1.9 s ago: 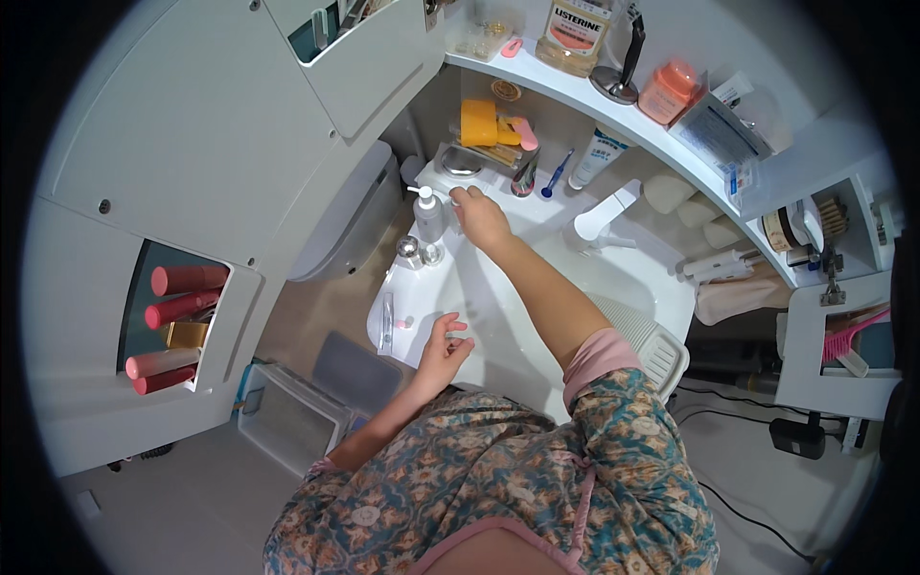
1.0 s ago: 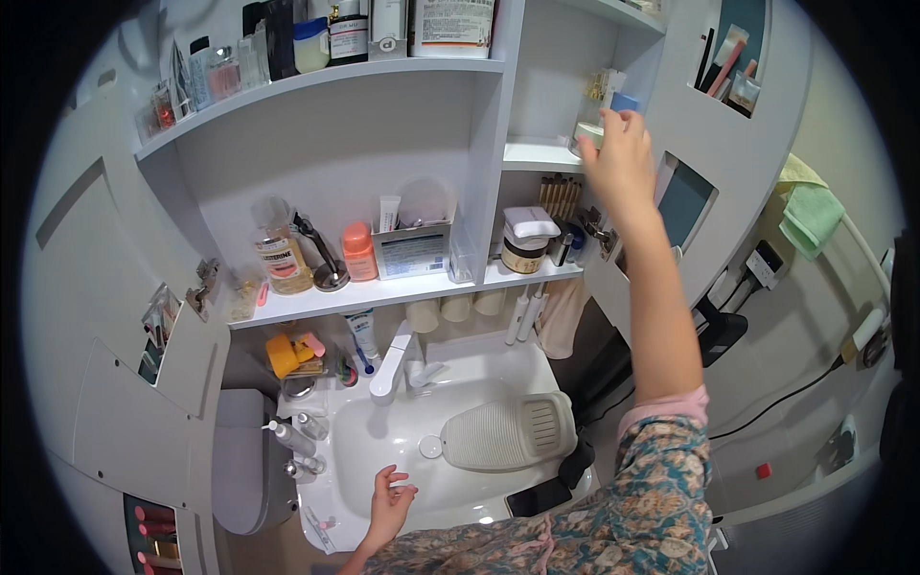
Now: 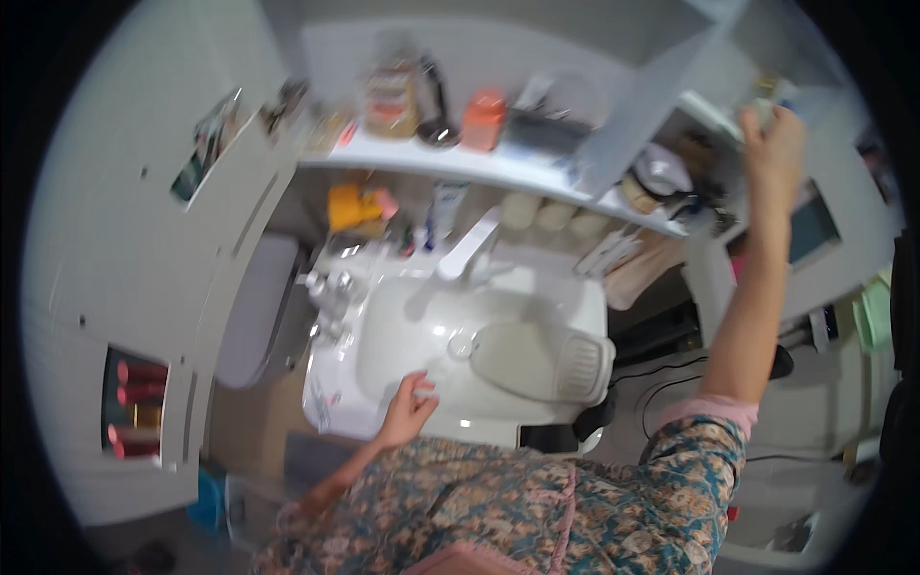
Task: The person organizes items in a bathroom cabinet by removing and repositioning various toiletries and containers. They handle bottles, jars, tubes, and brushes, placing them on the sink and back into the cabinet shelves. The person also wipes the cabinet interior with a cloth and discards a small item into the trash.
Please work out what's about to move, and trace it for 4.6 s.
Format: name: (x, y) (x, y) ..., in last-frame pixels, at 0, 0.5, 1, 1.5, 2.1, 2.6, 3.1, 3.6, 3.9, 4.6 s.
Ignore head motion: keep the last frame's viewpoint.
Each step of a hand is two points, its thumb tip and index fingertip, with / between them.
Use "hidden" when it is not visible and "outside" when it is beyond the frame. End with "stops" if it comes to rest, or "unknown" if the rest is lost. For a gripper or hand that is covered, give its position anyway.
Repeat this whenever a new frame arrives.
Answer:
small round white cream jar: (488, 295) (387, 358) (354, 410) stops
clear bottle with gold cap: (763, 92) (763, 92) (763, 92) (763, 92) (763, 92) (746, 93) (527, 226) (340, 358) (325, 373) (322, 373)
left hand: (432, 401)/(420, 375) (416, 409)/(409, 395) (369, 443)/(363, 445) (390, 449)/(389, 449) (404, 434)/(406, 431) (406, 440)/(411, 437) (423, 443)/(415, 437) (409, 448)/(402, 442) (408, 447)/(402, 442) (410, 435)/(410, 424)
right hand: (740, 106)/(764, 105) (386, 375)/(386, 346) (365, 422)/(348, 404) (429, 362)/(421, 344) (772, 86)/(783, 77) (745, 77)/(771, 67) unknown

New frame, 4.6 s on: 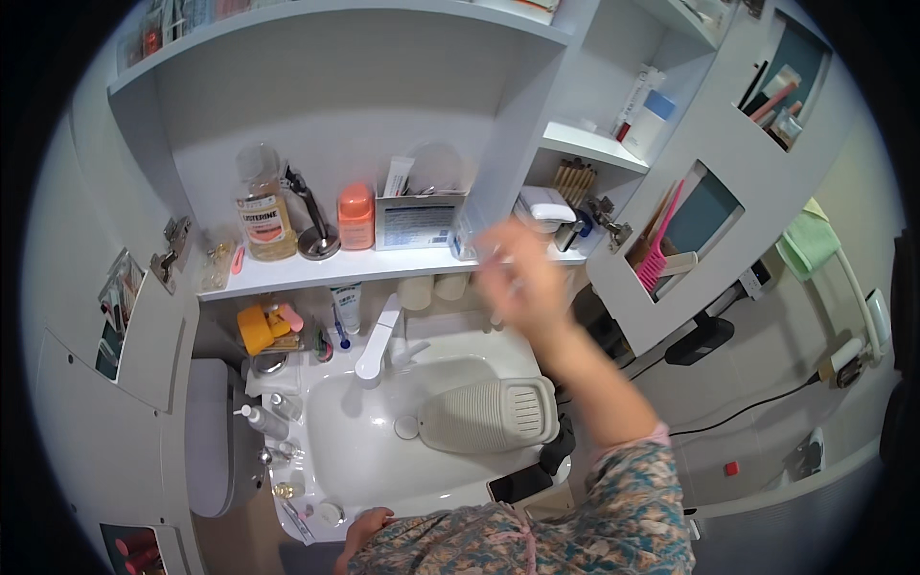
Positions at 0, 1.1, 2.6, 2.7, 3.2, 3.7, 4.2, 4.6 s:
dark gray cleaning cloth: (556, 448) (556, 448) (567, 428) (574, 421) (569, 420) (541, 428) (530, 429) (518, 395)
tiny white container: (586, 126) hidden hidden hidden (474, 401) (330, 379) (315, 373) (314, 374)
left hand: (391, 522)/(388, 512) (398, 524)/(395, 516) (576, 110)/(567, 105) (609, 114)/(603, 105) (461, 404)/(459, 396) (331, 387)/(321, 377) (321, 378)/(305, 371) (419, 452)/(409, 441)
right hand: (479, 273)/(479, 248) (534, 394)/(537, 385) (585, 422)/(579, 412) (592, 417)/(587, 405) (586, 410)/(578, 402) (556, 419)/(549, 411) (543, 429)/(545, 407) (536, 368)/(519, 355)

